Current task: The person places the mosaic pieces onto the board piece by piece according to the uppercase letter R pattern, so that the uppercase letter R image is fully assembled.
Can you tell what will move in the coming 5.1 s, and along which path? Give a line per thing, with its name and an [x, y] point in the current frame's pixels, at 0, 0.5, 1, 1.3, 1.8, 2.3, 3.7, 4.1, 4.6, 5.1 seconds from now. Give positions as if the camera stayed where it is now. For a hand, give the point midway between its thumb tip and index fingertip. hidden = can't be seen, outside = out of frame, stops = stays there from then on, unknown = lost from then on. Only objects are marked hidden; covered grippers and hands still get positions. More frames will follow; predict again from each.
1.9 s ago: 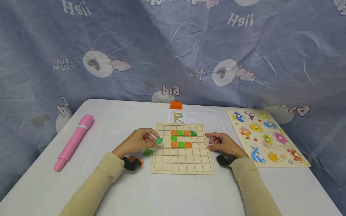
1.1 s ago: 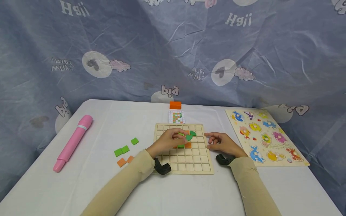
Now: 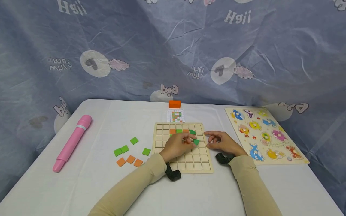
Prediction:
light green square tile: [134, 140] [134, 140] [134, 140] [134, 140] [134, 140] [134, 140] [134, 140] [136, 141] [136, 138] [145, 135]
left hand: [200, 143] [197, 145] [197, 145] [197, 144] [195, 144] [173, 137] [135, 138] [137, 141] [137, 140] [146, 136]

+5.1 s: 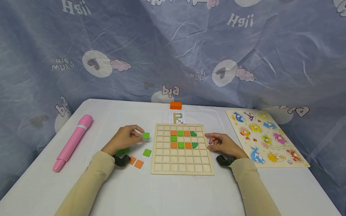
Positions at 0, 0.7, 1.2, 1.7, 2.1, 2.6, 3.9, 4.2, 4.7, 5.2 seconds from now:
light green square tile: [146, 136] [175, 133] [190, 131] [195, 133] [195, 137] stops
left hand: [147, 137] [176, 133] [192, 132] [198, 135] [198, 138] [197, 140] [169, 143] [147, 141] [136, 141] [121, 152]

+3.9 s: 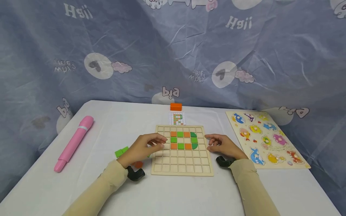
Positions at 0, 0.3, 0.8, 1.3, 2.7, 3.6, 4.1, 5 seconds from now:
light green square tile: [119, 153] [119, 153] [119, 153] [119, 153] [136, 145] [169, 148] [173, 151] [174, 153]
left hand: [169, 144] [147, 142] [136, 142] [121, 153] [135, 148] [169, 150] [174, 152] [174, 153]

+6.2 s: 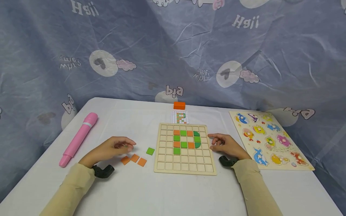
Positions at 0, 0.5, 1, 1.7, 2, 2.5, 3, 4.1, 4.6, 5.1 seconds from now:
orange square tile: [125, 160] [125, 160] [126, 161] [133, 148] [146, 145] [169, 145] [182, 147] [184, 151] stops
left hand: [137, 148] [129, 157] [128, 161] [134, 150] [147, 146] [170, 147] [185, 148] [187, 151] [187, 153] [184, 154]

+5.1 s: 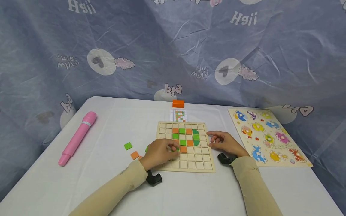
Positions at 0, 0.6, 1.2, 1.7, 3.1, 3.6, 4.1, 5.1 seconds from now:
orange square tile: [135, 155] [135, 155] [135, 155] [135, 155] [148, 152] [166, 156] [174, 155] [176, 156]
left hand: [183, 152] [152, 149] [140, 151] [138, 155] [151, 154] [168, 158] [177, 157] [178, 158]

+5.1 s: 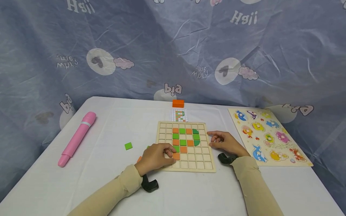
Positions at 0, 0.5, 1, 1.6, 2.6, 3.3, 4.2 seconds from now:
light green square tile: [129, 146] [129, 146] [129, 146] [129, 146] [130, 144] [150, 148] [175, 162]
left hand: [178, 158] [170, 150] [144, 142] [133, 139] [131, 145] [151, 150] [177, 163]

